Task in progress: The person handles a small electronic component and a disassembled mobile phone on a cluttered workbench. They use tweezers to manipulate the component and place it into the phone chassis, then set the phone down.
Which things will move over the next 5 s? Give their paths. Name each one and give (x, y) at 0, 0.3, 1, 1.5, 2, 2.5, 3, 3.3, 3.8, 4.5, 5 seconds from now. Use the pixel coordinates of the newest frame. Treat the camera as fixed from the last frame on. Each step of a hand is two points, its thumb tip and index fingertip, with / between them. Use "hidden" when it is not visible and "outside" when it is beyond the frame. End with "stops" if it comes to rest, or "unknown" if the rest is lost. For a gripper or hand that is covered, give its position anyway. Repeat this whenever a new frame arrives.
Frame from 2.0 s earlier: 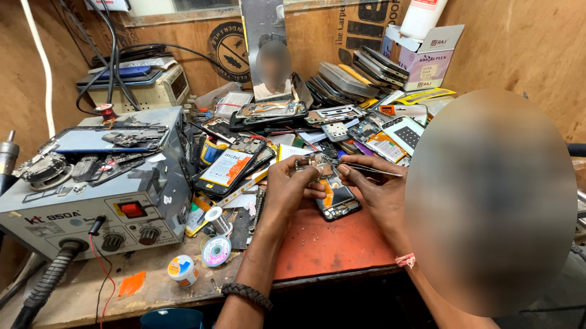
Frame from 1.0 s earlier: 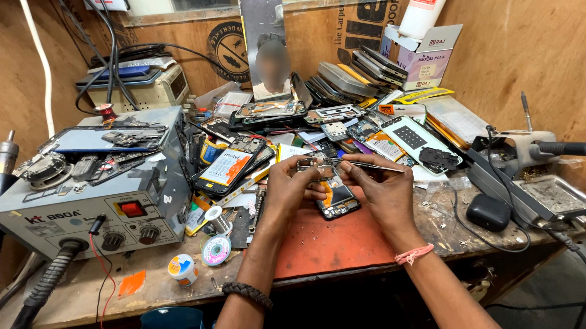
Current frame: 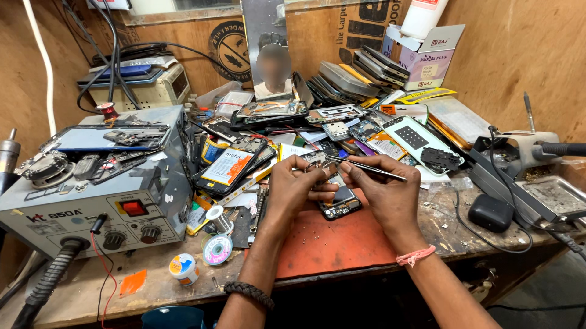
left hand: (322, 168)/(315, 171) (323, 168)/(315, 171) (326, 170)/(316, 171) (327, 172)/(317, 172) (323, 167)/(317, 164) (313, 155)/(314, 165) stops

